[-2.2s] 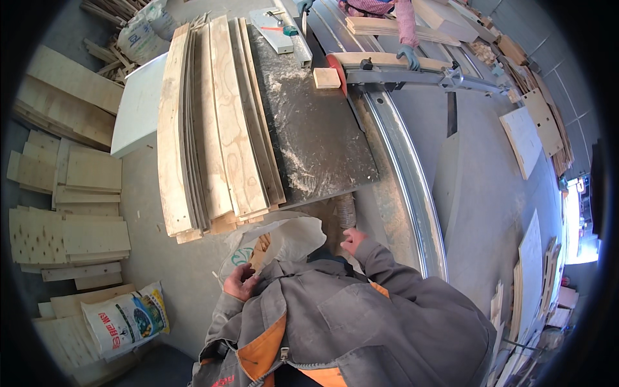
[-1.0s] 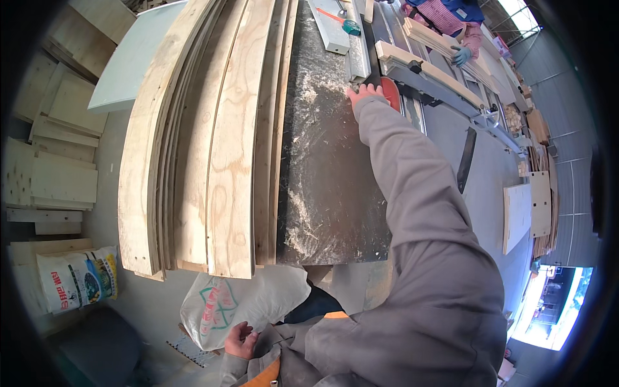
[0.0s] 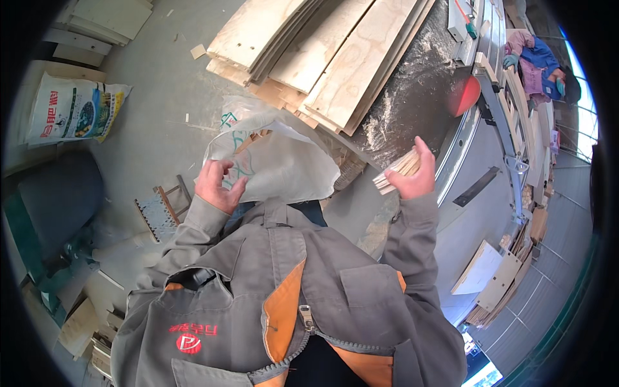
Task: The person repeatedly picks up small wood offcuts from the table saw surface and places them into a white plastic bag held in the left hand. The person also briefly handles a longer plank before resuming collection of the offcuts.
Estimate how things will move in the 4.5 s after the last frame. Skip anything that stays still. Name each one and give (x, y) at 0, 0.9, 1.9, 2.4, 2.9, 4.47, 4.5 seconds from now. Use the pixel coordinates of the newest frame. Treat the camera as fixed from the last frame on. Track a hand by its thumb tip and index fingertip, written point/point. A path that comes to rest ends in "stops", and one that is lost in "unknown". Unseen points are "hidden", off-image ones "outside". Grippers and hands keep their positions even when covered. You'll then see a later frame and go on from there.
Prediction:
white plastic woven bag: (273, 160) (260, 161) (256, 167) (258, 158) (260, 155) (266, 157) (266, 157)
left hand: (242, 183)/(228, 160) (197, 147)/(201, 147) (196, 170)/(199, 166) (196, 164)/(198, 160) (198, 158)/(202, 157) (209, 163)/(210, 167) (209, 163)/(210, 167)
right hand: (392, 170)/(419, 138) (296, 217)/(308, 195) (298, 220)/(308, 201) (309, 206)/(318, 188) (314, 198)/(322, 182) (311, 204)/(317, 190) (311, 204)/(317, 190)

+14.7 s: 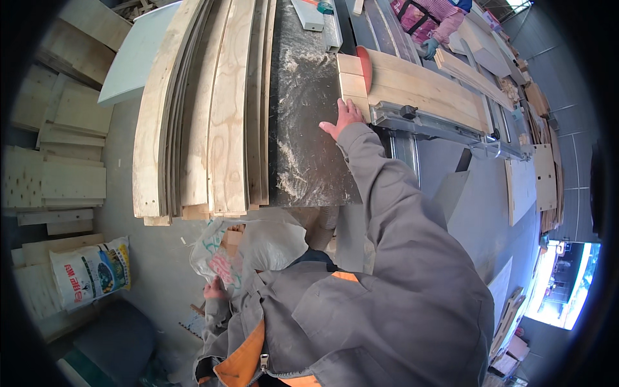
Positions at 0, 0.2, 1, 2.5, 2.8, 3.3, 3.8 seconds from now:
white plastic woven bag: (249, 248) (248, 250) (255, 249) (247, 247) (244, 250) (237, 255) (231, 265)
bunch of square plywood offcuts: (353, 87) (350, 75) (327, 113) (308, 114) (297, 115) (238, 267) hidden
left hand: (215, 277)/(217, 277) (217, 278)/(220, 280) (228, 268)/(229, 270) (215, 278)/(219, 279) (216, 278)/(218, 279) (212, 276)/(216, 274) (208, 285)/(208, 280)
right hand: (325, 123)/(342, 98) (320, 98)/(339, 75) (289, 136)/(308, 111) (311, 128)/(327, 109) (305, 121)/(322, 102) (288, 243)/(287, 218) (253, 269)/(256, 243)

